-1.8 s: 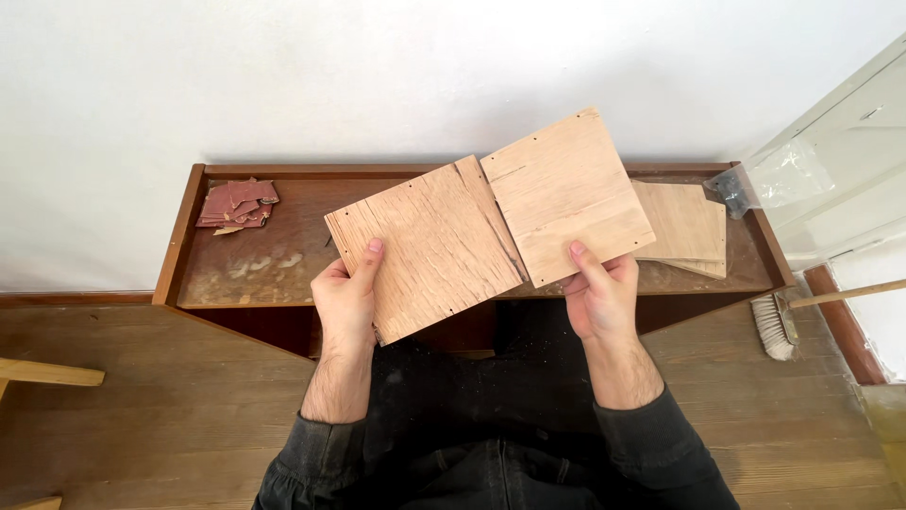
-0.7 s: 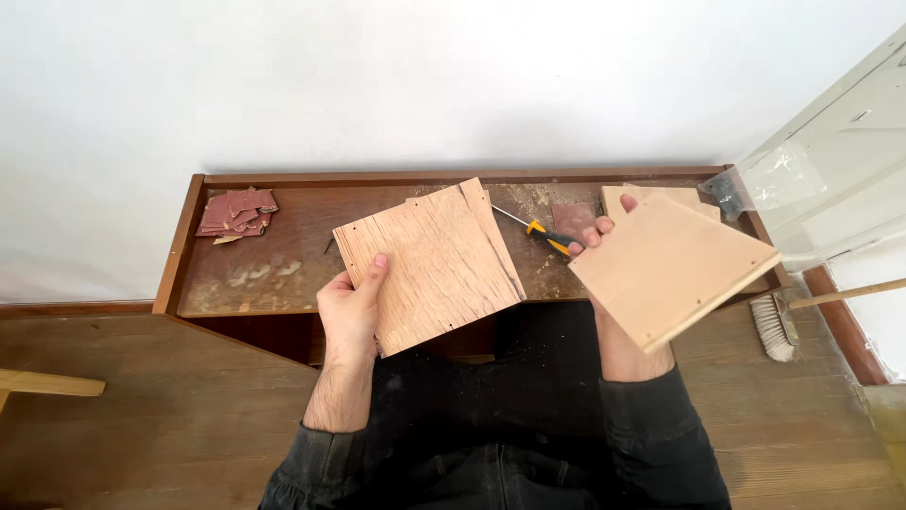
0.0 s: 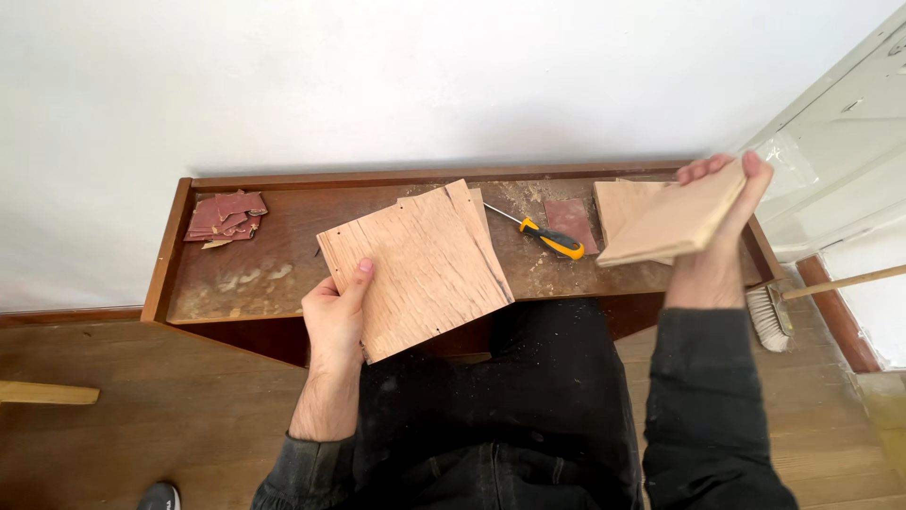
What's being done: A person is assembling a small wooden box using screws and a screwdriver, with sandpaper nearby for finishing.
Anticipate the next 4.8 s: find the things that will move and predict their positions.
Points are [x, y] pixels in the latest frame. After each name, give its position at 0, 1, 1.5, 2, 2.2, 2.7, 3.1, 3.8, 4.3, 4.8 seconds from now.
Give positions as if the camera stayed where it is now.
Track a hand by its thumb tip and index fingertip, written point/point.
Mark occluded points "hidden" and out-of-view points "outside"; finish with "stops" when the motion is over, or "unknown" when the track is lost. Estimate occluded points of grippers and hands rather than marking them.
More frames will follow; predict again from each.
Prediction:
large plywood panel with dark cracked grain: [415, 269] [424, 275] [433, 276] [437, 275] [437, 274] [438, 276] [440, 276] [340, 265] [379, 264] [375, 264]
small plywood panel with drilled holes: [674, 218] [701, 207] [558, 246] [559, 240] [559, 239] [555, 233] [556, 228] [490, 232] [481, 232] [466, 244]
left hand: [368, 261]/[370, 271] [376, 261]/[377, 271] [387, 260]/[383, 278] [391, 259]/[387, 274] [391, 259]/[386, 274] [394, 258]/[389, 275] [396, 259]/[391, 275] [289, 259]/[291, 278] [333, 249]/[330, 265] [330, 249]/[327, 265]
right hand: [745, 153]/[709, 172] [733, 204]/[742, 229] [611, 239]/[592, 237] [609, 238]/[589, 236] [611, 237]/[590, 235] [608, 229]/[587, 224] [609, 222]/[588, 219] [526, 226]/[516, 232] [486, 245]/[502, 253] [694, 224]/[693, 212]

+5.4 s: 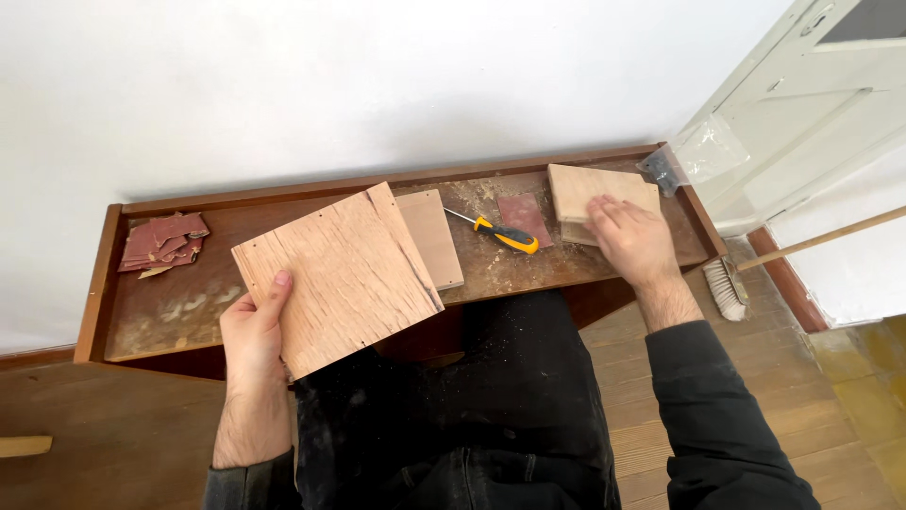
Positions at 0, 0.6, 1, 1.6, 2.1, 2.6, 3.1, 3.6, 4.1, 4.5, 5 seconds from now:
large plywood panel with dark cracked grain: [338, 279] [327, 295] [287, 317] [291, 317] [289, 316] [294, 315] [295, 315] [298, 313] [344, 306] [353, 304] [352, 300]
plain pale plywood panel: [602, 195] [483, 206] [387, 225] [418, 218] [441, 187] [446, 184] [454, 235] [468, 209] [467, 250] [472, 254] [485, 237]
left hand: [287, 266]/[288, 284] [275, 283]/[275, 299] [229, 311]/[232, 326] [235, 311]/[239, 325] [235, 311]/[238, 327] [242, 309]/[244, 324] [241, 310]/[244, 324] [244, 309]/[247, 323] [289, 298]/[290, 312] [297, 291]/[298, 306] [297, 290]/[298, 305]
right hand: [584, 223]/[586, 206] [510, 185]/[514, 174] [398, 204]/[409, 202] [470, 227]/[472, 199] [488, 196]/[488, 187] [502, 194]/[497, 196] [483, 210]/[478, 194] [503, 188]/[505, 176] [482, 185]/[473, 189] [483, 186]/[472, 190] [503, 174]/[496, 177]

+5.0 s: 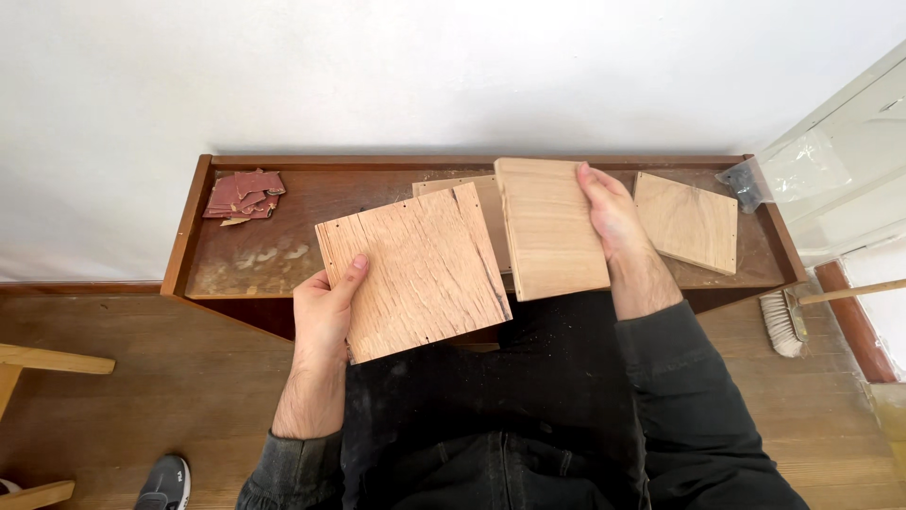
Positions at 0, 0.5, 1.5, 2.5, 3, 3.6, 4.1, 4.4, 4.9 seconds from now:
large plywood panel with dark cracked grain: [413, 272] [390, 270] [336, 276] [364, 270] [359, 245] [363, 232] [404, 252] [407, 249] [409, 246]
small plywood panel with drilled holes: [486, 217] [486, 217] [486, 217] [486, 217] [463, 223] [490, 212] [538, 201] [547, 201] [547, 204]
plain pale plywood panel: [552, 228] [608, 203] [719, 228] [706, 231] stops
left hand: [365, 255]/[362, 270] [341, 257]/[340, 273] [281, 274]/[286, 278] [315, 256]/[315, 271] [317, 224]/[313, 243] [320, 216]/[320, 236] [362, 229]/[356, 246] stops
right hand: [578, 166]/[567, 170] [664, 164]/[657, 169] [765, 195]/[767, 209] [557, 246]/[558, 243] [479, 249]/[509, 245] [529, 224]/[531, 223] [567, 237]/[553, 230] [574, 237]/[555, 225] [583, 234]/[561, 219]

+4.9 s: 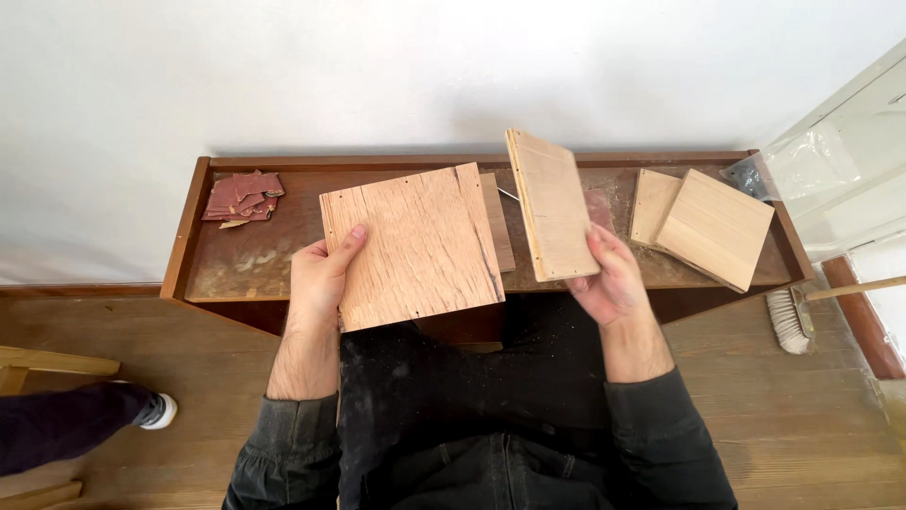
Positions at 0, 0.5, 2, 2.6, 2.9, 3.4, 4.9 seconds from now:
large plywood panel with dark cracked grain: [412, 248] [418, 247] [422, 248] [422, 250] [424, 250] [418, 249] [356, 259]
small plywood panel with drilled holes: [552, 205] [542, 224] [551, 223] [550, 223] [551, 222] [564, 217] [632, 212]
left hand: [365, 226]/[361, 244] [370, 225]/[364, 243] [375, 227]/[367, 244] [378, 226]/[370, 243] [377, 227]/[369, 244] [369, 228]/[365, 245] [302, 243]/[304, 259]
right hand: [588, 233]/[566, 218] [583, 239]/[569, 224] [589, 239]/[576, 224] [591, 239]/[577, 224] [590, 239]/[577, 224] [602, 240]/[588, 222] [665, 240]/[648, 230]

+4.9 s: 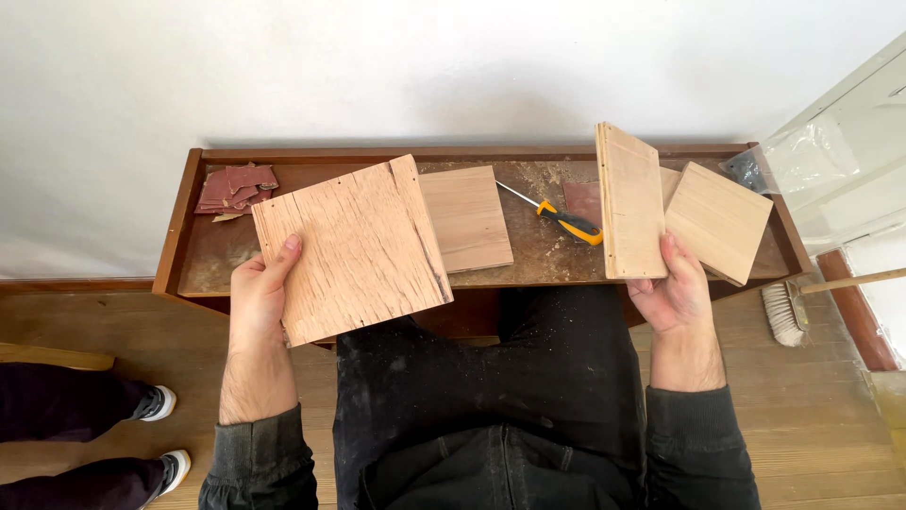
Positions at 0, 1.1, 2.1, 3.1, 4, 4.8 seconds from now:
large plywood panel with dark cracked grain: [353, 251] [357, 252] [328, 260] [327, 270] [353, 268] [348, 268]
small plywood panel with drilled holes: [631, 203] [614, 198] [738, 218] stops
plywood panel with brownish grain: [466, 220] [466, 220] [466, 220] [455, 210] [531, 188] [506, 197]
left hand: [297, 234]/[299, 251] [301, 239]/[306, 250] [272, 252]/[276, 263] [274, 258]/[277, 275] [299, 252]/[301, 270] [297, 254]/[300, 270]
right hand: [663, 231]/[647, 222] [629, 233]/[652, 232] [767, 234]/[784, 260] [461, 220]/[495, 213] [553, 200]/[538, 216] [549, 231]/[550, 215]

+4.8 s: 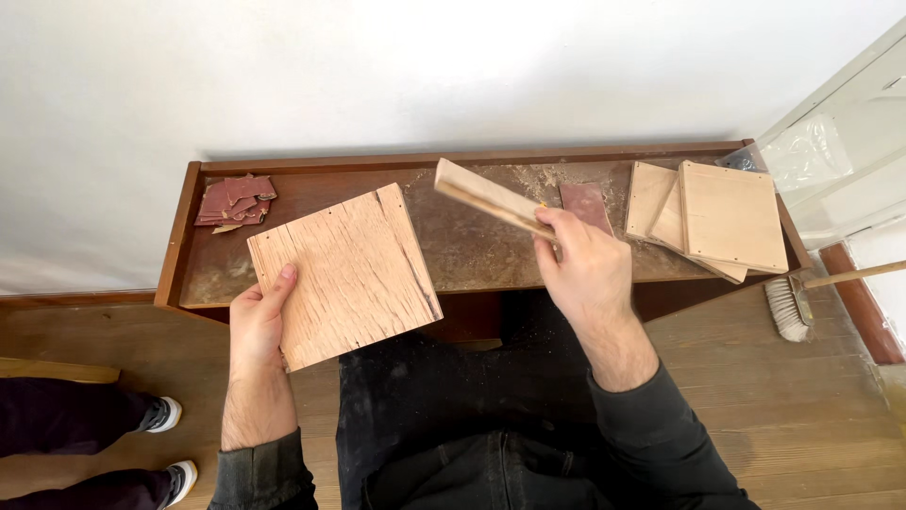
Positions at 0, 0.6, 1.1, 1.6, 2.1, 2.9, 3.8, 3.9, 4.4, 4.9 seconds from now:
large plywood panel with dark cracked grain: [345, 276] [364, 274] [374, 275] [379, 275] [394, 278] [365, 260] [439, 241] [450, 245] [420, 257] [448, 226]
plywood panel with brownish grain: [498, 201] [511, 184] [478, 222] [469, 228] [469, 200] stops
left hand: [294, 263]/[297, 279] [314, 259]/[314, 275] [325, 258]/[324, 274] [328, 260]/[329, 275] [350, 253]/[375, 271] [379, 265]/[406, 285] [366, 233]/[375, 252] [391, 240]/[393, 248] [379, 251]/[376, 254] [406, 214]/[405, 223]
right hand: [543, 234]/[544, 218] [555, 214]/[572, 195] [510, 224]/[515, 217] [485, 243]/[508, 245] [479, 232]/[455, 217] [390, 267]/[378, 193] [509, 253]/[506, 236] [522, 247]/[518, 234] [705, 247]/[711, 246] [767, 256]/[741, 276]

